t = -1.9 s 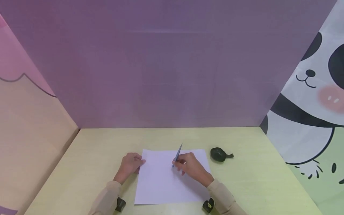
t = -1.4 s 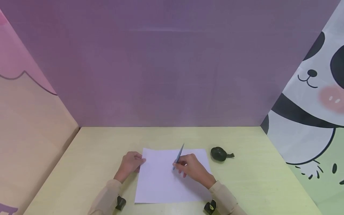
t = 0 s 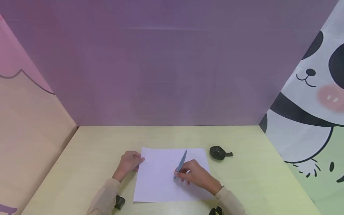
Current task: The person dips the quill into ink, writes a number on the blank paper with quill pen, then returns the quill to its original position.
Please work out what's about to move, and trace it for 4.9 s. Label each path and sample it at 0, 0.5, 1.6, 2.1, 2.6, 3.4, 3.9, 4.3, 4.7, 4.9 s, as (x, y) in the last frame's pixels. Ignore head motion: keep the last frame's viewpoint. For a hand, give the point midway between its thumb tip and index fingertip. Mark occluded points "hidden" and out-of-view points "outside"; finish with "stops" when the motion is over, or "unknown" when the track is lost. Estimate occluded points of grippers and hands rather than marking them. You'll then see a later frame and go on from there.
blue quill pen: (181, 163) (185, 164) (188, 165) (189, 164) (190, 162) (191, 160) (192, 158) stops
right hand: (171, 173) (173, 175) (177, 176) (178, 175) (181, 174) (182, 172) (183, 169) (183, 168) (183, 166) (182, 165)

